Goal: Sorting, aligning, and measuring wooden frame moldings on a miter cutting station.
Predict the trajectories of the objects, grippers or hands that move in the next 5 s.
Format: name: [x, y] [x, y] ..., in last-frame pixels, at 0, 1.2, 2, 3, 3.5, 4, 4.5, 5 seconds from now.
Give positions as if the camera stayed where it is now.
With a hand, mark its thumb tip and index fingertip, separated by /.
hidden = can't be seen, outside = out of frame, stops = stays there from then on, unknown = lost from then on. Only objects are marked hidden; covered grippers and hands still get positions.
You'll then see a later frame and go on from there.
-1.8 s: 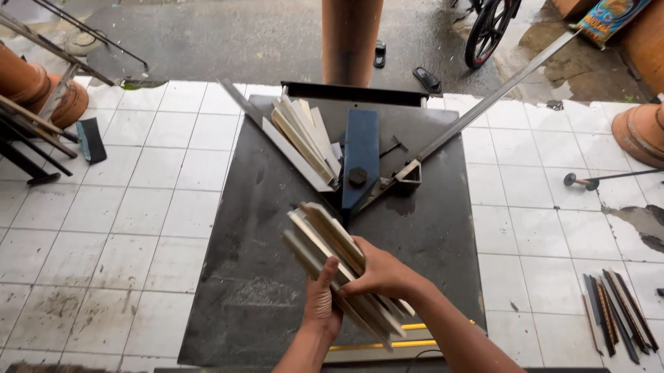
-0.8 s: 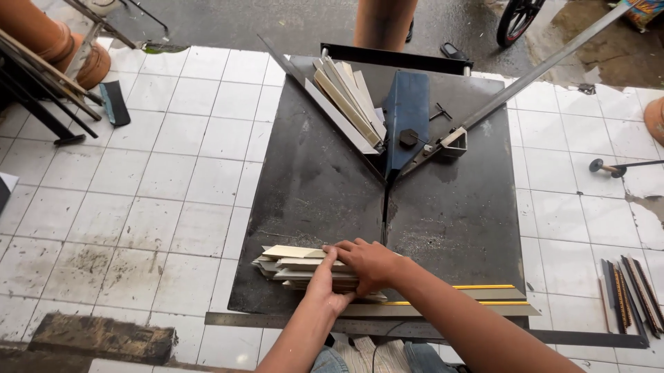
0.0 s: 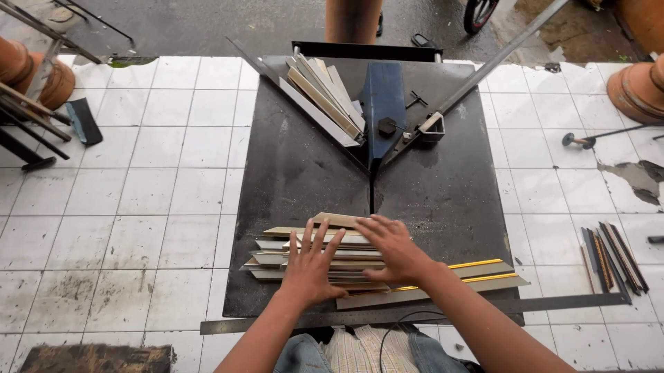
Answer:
bundle of cream mitered frame moldings: [316, 255] [329, 263] [336, 256] stops
short gold-edged molding piece: [462, 271] [430, 198] [401, 184] [401, 184] [401, 184] [401, 184] [404, 174] [407, 160]
metal stop block clamp: [431, 127] [431, 127] [435, 120] [437, 118] [437, 121] [452, 103] stops
left hand: [346, 297]/[344, 231] [379, 236]/[357, 229] [348, 177]/[336, 152] stops
right hand: [362, 274]/[352, 225] [423, 199]/[423, 183] [431, 137]/[432, 129] [426, 109]/[427, 105] [426, 107]/[427, 106] [431, 110]/[442, 97] [400, 175]/[410, 155] [396, 175]/[409, 157]

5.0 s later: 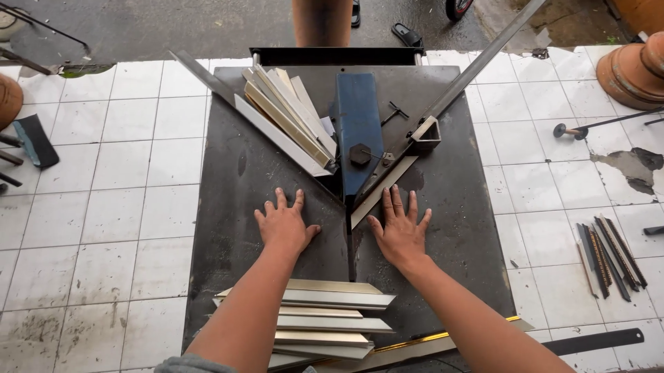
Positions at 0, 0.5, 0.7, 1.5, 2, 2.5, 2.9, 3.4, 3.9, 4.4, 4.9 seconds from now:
short gold-edged molding piece: [383, 192] [382, 194] [383, 194] [382, 195] [380, 170] [382, 189] [382, 192] [382, 192] [382, 190] [379, 166] [382, 184]
left hand: [316, 228]/[298, 193] [317, 237]/[299, 196] [318, 237]/[299, 195] [316, 238]/[298, 197] [315, 211]/[297, 171] [316, 232]/[298, 192] [316, 234]/[298, 195] [317, 235]/[298, 194] [317, 232]/[299, 192] [315, 206]/[297, 168] [316, 227]/[299, 187]
right hand: [370, 216]/[384, 191] [369, 217]/[384, 194] [370, 216]/[385, 193] [373, 218]/[382, 195] [381, 191]/[381, 169] [380, 216]/[384, 189] [382, 224]/[383, 193] [382, 225]/[382, 194] [384, 222]/[381, 191] [381, 195]/[379, 167] [379, 218]/[381, 187]

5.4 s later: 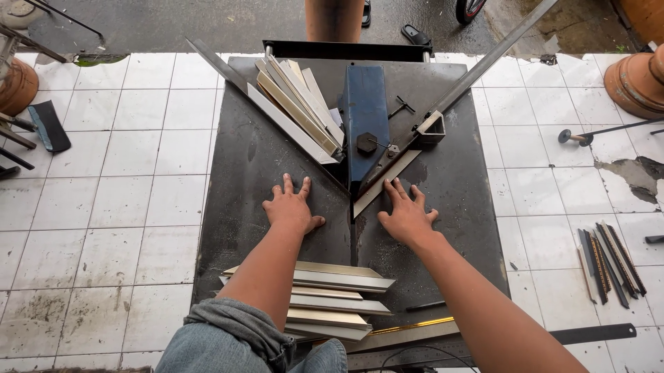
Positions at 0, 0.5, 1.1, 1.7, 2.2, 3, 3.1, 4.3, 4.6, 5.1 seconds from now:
short gold-edged molding piece: [387, 183] [386, 184] [385, 154] [384, 178] [386, 179] [390, 177] stops
metal stop block clamp: [431, 127] [431, 127] [431, 127] [431, 127] [431, 127] [456, 104] [457, 106] [442, 120] [442, 120] [435, 127]
left hand: [321, 219]/[306, 181] [321, 221]/[305, 182] [321, 189]/[306, 152] [329, 211]/[330, 200] [396, 200]/[395, 170] [409, 202]/[396, 178] [407, 201]/[396, 178] [417, 203]/[397, 177] stops
right hand: [384, 214]/[386, 183] [386, 216]/[385, 185] [387, 183]/[384, 156] [396, 208]/[386, 179] [412, 184]/[397, 181] [419, 115]/[416, 117] [428, 104]/[425, 105] [411, 118]/[411, 117] [404, 130]/[421, 128] [407, 130]/[419, 124]

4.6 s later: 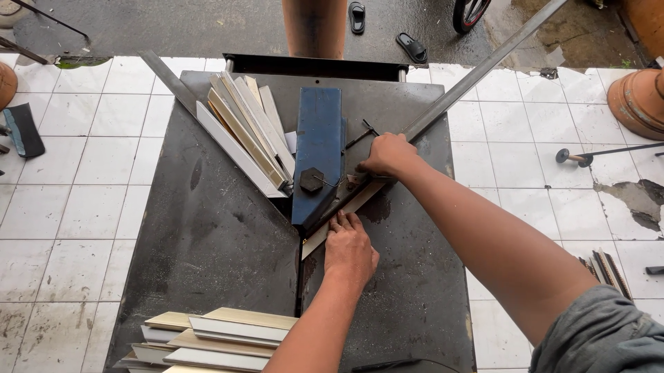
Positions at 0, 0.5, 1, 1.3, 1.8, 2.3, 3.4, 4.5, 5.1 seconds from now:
bundle of cream mitered frame moldings: [213, 342] [213, 342] [213, 342] [213, 342] [213, 342] [213, 342] [213, 342] outside outside
short gold-edged molding piece: [342, 218] [343, 218] [343, 217] [343, 218] [343, 219] [341, 218] [327, 224] outside outside
left hand: [370, 251]/[348, 218] [370, 252]/[349, 220] [371, 251]/[349, 219] [370, 253]/[349, 220] [371, 252]/[349, 220] [369, 252]/[349, 218] [315, 293]/[308, 296] outside/[195, 361] outside
right hand: [357, 167]/[379, 163] [364, 164]/[380, 156] [372, 165]/[378, 158] [382, 150]/[396, 148] [367, 159]/[382, 145] [377, 152]/[379, 143] [347, 263]/[344, 254] outside/[228, 343] outside

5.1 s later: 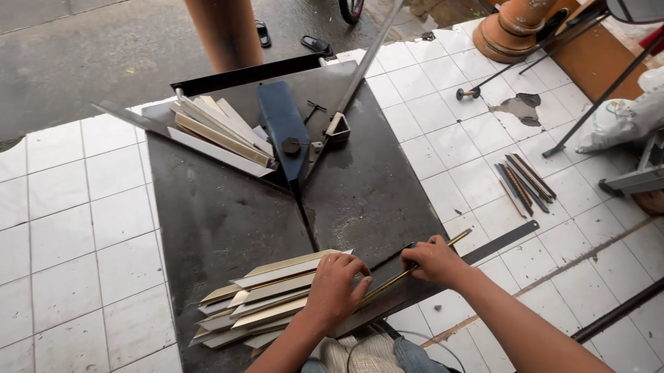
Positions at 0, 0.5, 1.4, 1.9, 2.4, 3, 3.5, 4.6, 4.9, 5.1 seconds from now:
bundle of cream mitered frame moldings: [275, 300] [281, 297] [275, 303] [286, 301] [286, 301] [284, 307] stops
short gold-edged molding piece: [293, 269] [293, 269] [278, 281] [305, 288] [305, 288] [307, 292] [304, 295] [304, 295] [304, 295] [296, 293]
long gold-edged molding piece: [386, 285] [345, 228] [255, 250] [266, 236] [285, 220] [286, 221] [280, 232] [281, 241] [279, 232] [278, 230]
left hand: [371, 279]/[366, 277] [307, 258]/[317, 240] [242, 275]/[234, 266] [253, 256]/[249, 239] [268, 241]/[267, 219] [293, 283]/[280, 275] [261, 265]/[255, 243] [250, 263]/[252, 251] [240, 261]/[239, 242] [219, 283]/[201, 288]
right hand: [413, 271]/[408, 269] [380, 211]/[376, 211] [299, 289]/[291, 265] [308, 258]/[304, 249] [326, 215]/[328, 197] [319, 231]/[316, 227] [338, 205]/[329, 193] [338, 218]/[334, 194] [278, 303]/[265, 266] [260, 306]/[258, 272]

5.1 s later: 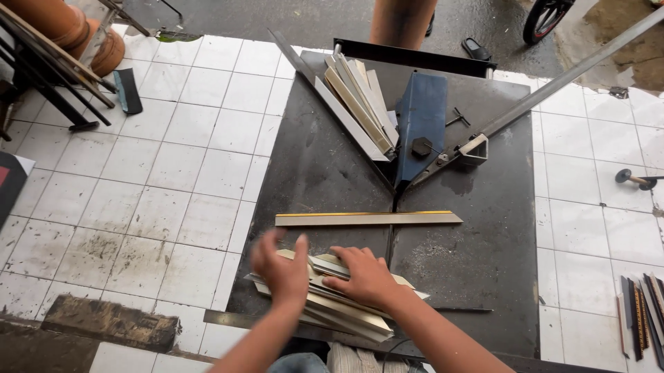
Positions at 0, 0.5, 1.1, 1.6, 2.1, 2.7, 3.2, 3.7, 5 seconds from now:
bundle of cream mitered frame moldings: [337, 293] [342, 294] [393, 301] stops
short gold-edged molding piece: [358, 288] [363, 291] [417, 289] [434, 297] stops
long gold-edged molding piece: [367, 219] [367, 219] [367, 219] [370, 224] [388, 215] [380, 213] [344, 189] [359, 150] [387, 186]
left hand: [301, 239]/[284, 235] [352, 252]/[333, 240] [408, 289]/[394, 268] [336, 238]/[339, 223] [366, 239]/[364, 227] [351, 231]/[353, 218] [361, 213]/[360, 200] [371, 209]/[372, 172] [366, 217]/[374, 184]
right hand: [323, 280]/[333, 248] [334, 271]/[344, 247] [406, 259]/[412, 247] [425, 228]/[439, 215] [430, 204]/[444, 186] [444, 207]/[453, 189] [421, 229]/[429, 234] [438, 220]/[445, 200] [417, 243]/[424, 225]

